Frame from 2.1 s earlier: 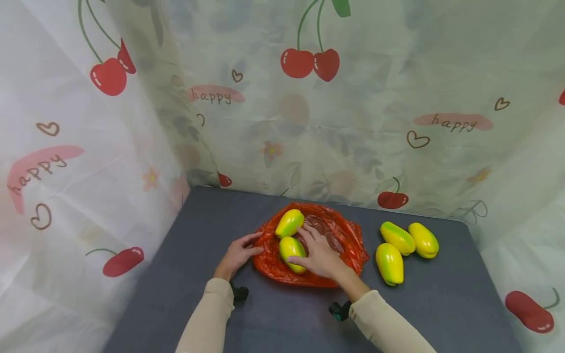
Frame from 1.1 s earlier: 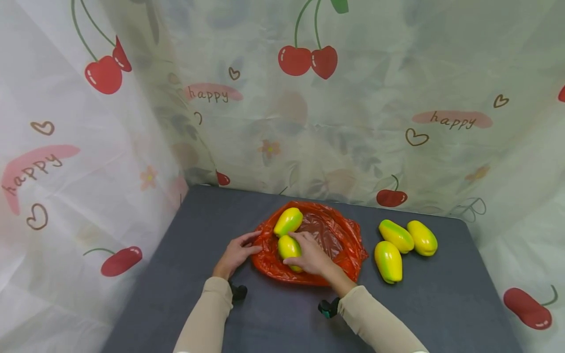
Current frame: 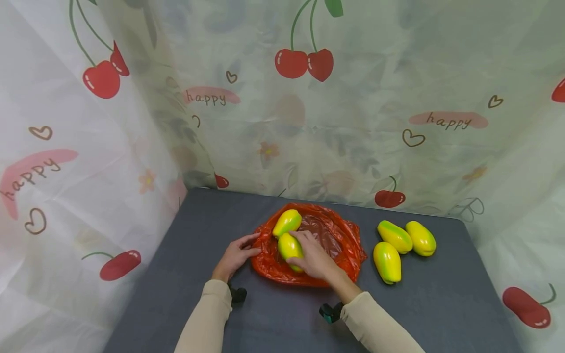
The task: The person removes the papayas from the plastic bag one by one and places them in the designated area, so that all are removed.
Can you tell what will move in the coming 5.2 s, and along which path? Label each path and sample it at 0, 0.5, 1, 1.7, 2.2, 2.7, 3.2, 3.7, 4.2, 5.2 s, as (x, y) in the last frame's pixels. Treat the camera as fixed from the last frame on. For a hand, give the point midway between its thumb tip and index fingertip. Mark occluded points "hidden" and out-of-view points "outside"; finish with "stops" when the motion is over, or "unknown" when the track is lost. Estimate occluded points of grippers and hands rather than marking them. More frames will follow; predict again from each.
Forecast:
yellow-green papaya: (290, 251) (300, 247) (314, 249) (344, 248) (364, 245) (391, 243) (418, 252) (425, 265) (419, 273) (417, 277)
right hand: (288, 242) (296, 238) (309, 241) (340, 240) (359, 237) (385, 235) (411, 243) (419, 256) (415, 263) (414, 264)

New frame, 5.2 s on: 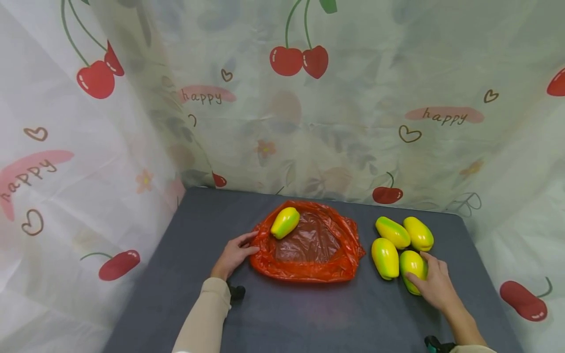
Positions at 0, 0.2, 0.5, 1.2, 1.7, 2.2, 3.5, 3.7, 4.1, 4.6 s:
right hand: (411, 259) (416, 252) (416, 241) (389, 224) (366, 226) (336, 228) (276, 234) (275, 230) (278, 227) (284, 226)

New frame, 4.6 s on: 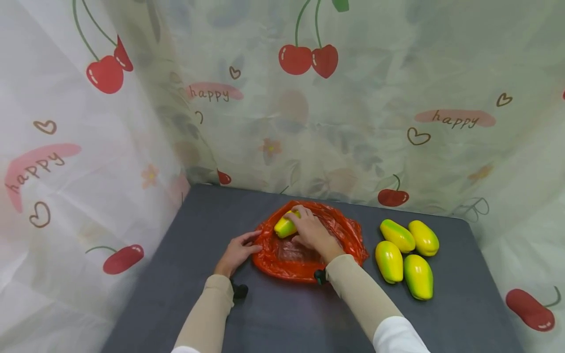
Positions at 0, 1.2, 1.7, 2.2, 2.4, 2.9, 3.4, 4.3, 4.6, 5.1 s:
yellow-green papaya: (288, 225) (290, 227) (293, 227) (304, 223) (310, 225) (331, 224) (358, 226) (414, 235) (427, 242) (443, 256)
right hand: (288, 225) (289, 223) (292, 224) (303, 220) (308, 222) (329, 221) (356, 221) (409, 228) (422, 235) (438, 250)

